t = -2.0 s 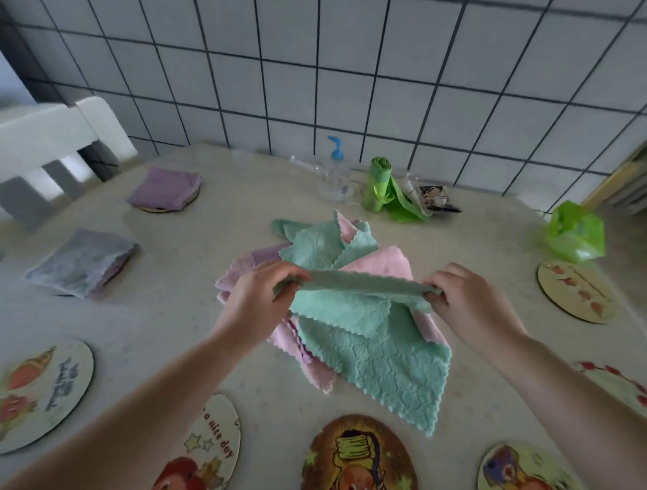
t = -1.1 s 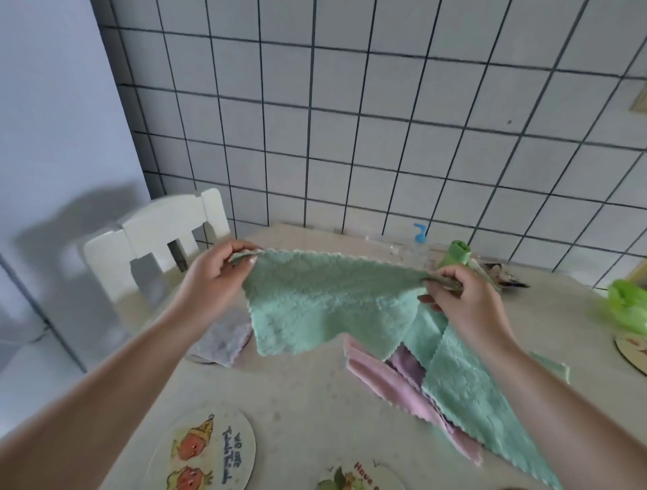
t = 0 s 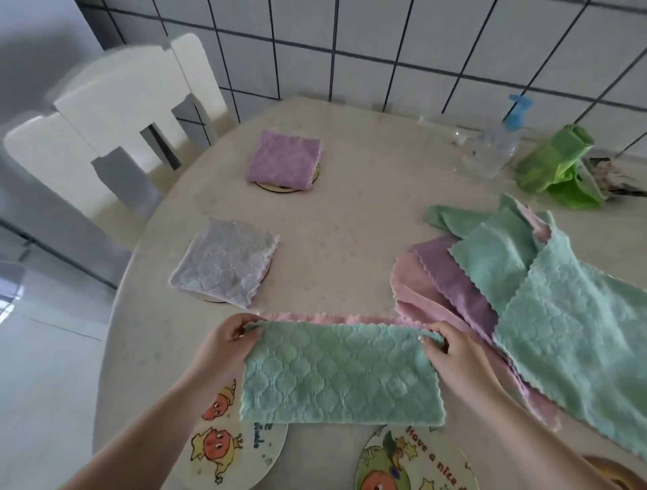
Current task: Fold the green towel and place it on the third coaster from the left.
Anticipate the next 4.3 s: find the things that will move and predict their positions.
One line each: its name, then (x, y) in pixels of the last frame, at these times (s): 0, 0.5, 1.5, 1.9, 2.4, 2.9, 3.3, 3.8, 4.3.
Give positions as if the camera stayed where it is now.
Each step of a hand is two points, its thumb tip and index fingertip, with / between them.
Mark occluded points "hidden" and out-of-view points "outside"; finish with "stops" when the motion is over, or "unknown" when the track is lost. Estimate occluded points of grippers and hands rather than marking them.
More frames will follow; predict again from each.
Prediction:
green towel with pink underside: (342, 372) (342, 363) (342, 372) (340, 373) (340, 373) (340, 373) (334, 372) (342, 371) (358, 401)
left hand: (261, 330)/(266, 325) (268, 319)/(258, 301) (247, 401)/(257, 383) (318, 397)/(327, 359) (311, 407)/(295, 354) (315, 433)/(331, 414) (333, 429)/(342, 421) (321, 414)/(328, 410) (302, 384)/(314, 366)
right hand: (421, 340)/(419, 333) (415, 327)/(418, 315) (444, 413)/(434, 391) (366, 408)/(353, 371) (379, 418)/(383, 361) (373, 369)/(368, 341) (341, 326)/(336, 311) (353, 318)/(360, 317) (384, 358)/(370, 326)

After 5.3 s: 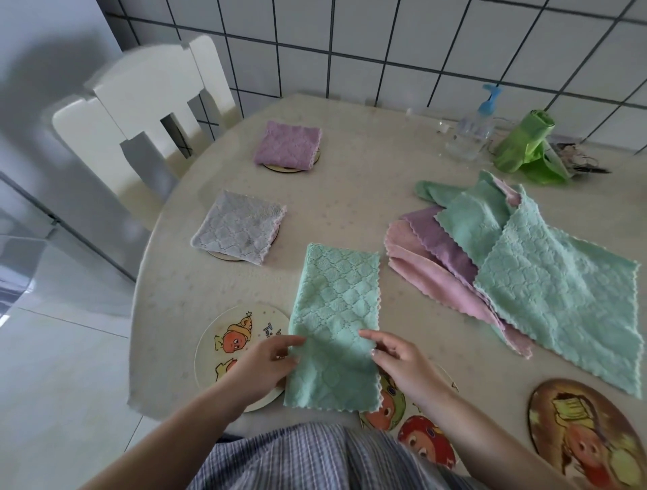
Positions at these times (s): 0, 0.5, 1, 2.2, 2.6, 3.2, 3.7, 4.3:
green towel with pink underside: (338, 325) (337, 345) (340, 297) (344, 295) (343, 297) (344, 296) (343, 297) (304, 314)
left hand: (296, 356)/(308, 340) (289, 380)/(307, 368) (307, 293)/(300, 315) (318, 280)/(318, 255) (312, 306)/(312, 278) (341, 306)/(335, 278) (322, 293)/(309, 258) (269, 295)/(267, 291)
right hand: (369, 350)/(355, 329) (380, 381)/(358, 359) (377, 316)/(374, 320) (367, 296)/(376, 266) (368, 295)/(375, 265) (356, 307)/(357, 284) (374, 318)/(380, 286) (332, 335)/(333, 325)

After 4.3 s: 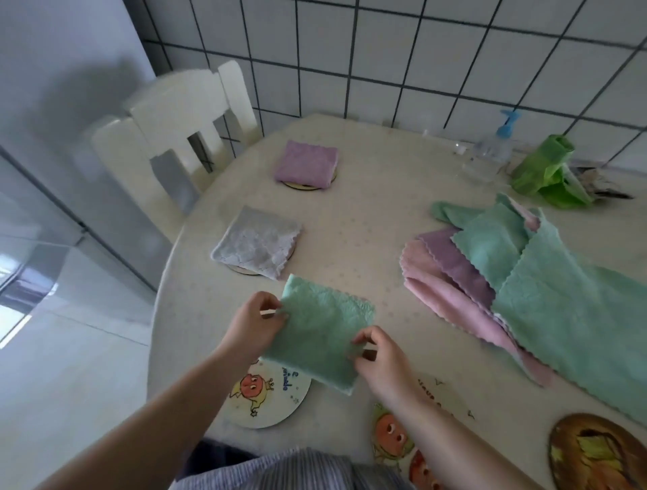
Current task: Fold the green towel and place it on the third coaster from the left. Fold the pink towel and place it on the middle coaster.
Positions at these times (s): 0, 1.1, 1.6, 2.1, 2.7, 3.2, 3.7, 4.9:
green towel with pink underside: (319, 331) (272, 366) (255, 360) stops
pink and green two-sided towel: (571, 311) (571, 311) (571, 311) (571, 311) (571, 311) (591, 301) outside (618, 460)
left hand: (287, 310)/(285, 307) (253, 398)/(259, 366) (321, 367)/(327, 348) (520, 390)/(523, 369) (560, 395)/(558, 365) (540, 293)/(560, 294) outside (539, 389)/(518, 362)
right hand: (347, 355)/(349, 345) (292, 414)/(278, 394) (376, 380)/(371, 355) (597, 420)/(578, 397) outside/(625, 386) outside outside outside

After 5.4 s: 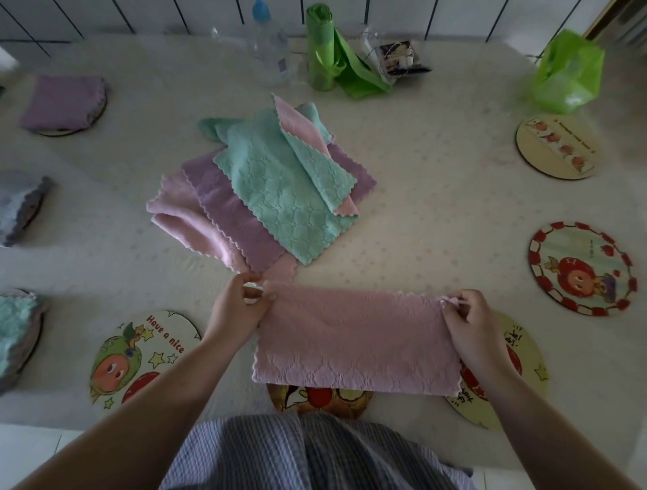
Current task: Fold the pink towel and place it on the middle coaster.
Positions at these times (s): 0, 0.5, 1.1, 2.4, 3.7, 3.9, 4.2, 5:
pink and green two-sided towel: (356, 339) (354, 337) (354, 337) (362, 351) (353, 363) (355, 363) (356, 360) (360, 310)
left hand: (274, 290)/(261, 275) (344, 377)/(355, 348) (279, 380)/(294, 352) (303, 360)/(320, 353) (306, 394)/(323, 372) (308, 379)/(321, 355) (301, 391)/(317, 391) (322, 299)/(323, 299)
right hand: (444, 298)/(448, 293) (356, 380)/(353, 340) (428, 383)/(417, 350) (387, 308)/(394, 310) (386, 400)/(371, 376) (391, 380)/(375, 361) (392, 403)/(373, 393) (404, 312)/(400, 310)

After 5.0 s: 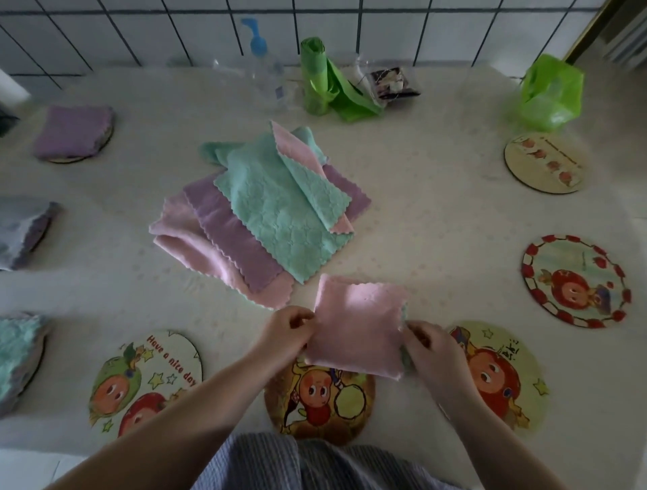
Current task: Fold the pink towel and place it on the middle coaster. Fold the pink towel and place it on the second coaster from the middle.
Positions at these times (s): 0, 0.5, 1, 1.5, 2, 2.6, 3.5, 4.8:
pink and green two-sided towel: (357, 326) (359, 318) (360, 321) (360, 320) (358, 322) (247, 354) (133, 395) (145, 384)
left hand: (319, 316)/(320, 316) (328, 309)/(335, 291) (331, 321)/(331, 291) (351, 335)/(351, 291) (319, 315)/(321, 294) (206, 345)/(200, 332) (96, 391)/(95, 369) (281, 291)/(287, 271)
right hand: (401, 328)/(397, 326) (392, 320)/(393, 295) (394, 322)/(396, 293) (369, 335)/(379, 299) (396, 336)/(403, 307) (286, 357)/(295, 334) (178, 393)/(188, 367) (294, 291)/(289, 260)

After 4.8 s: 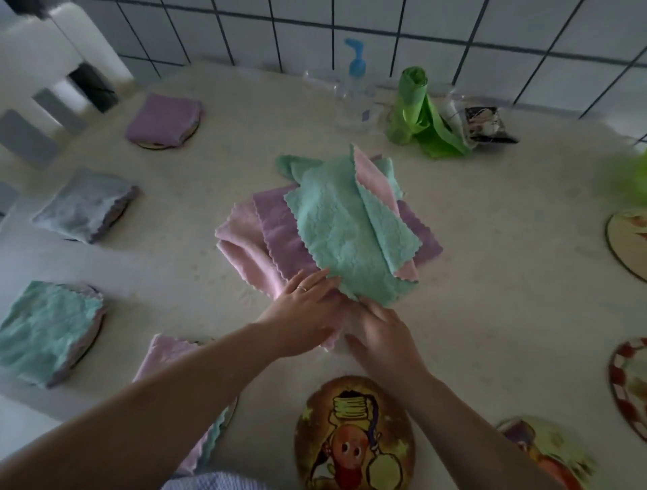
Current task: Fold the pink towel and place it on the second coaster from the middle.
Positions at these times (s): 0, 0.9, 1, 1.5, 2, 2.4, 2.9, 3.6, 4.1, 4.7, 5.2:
pink and green two-sided towel: (352, 227) (399, 187) (393, 204) (516, 192) (460, 386) (461, 423) (462, 407) (462, 398) (473, 404) (473, 404) (462, 403)
left hand: (333, 330)/(340, 307) (288, 129)/(300, 115) (286, 120)/(275, 101) (400, 135)/(409, 125) (374, 432)/(377, 427) (371, 428)/(366, 441) (374, 356)/(384, 363) (376, 335)/(369, 341) (426, 393)/(433, 365) (398, 431)/(387, 395) (469, 464)/(476, 451)
right hand: (347, 335)/(346, 298) (556, 182)/(593, 110) (551, 196)/(582, 131) outside (609, 485)/(611, 486) (568, 458)/(581, 470) (565, 389)/(563, 396) (563, 374)/(559, 365) (538, 421)/(539, 363) (561, 468)/(543, 428) (468, 355)/(460, 343)

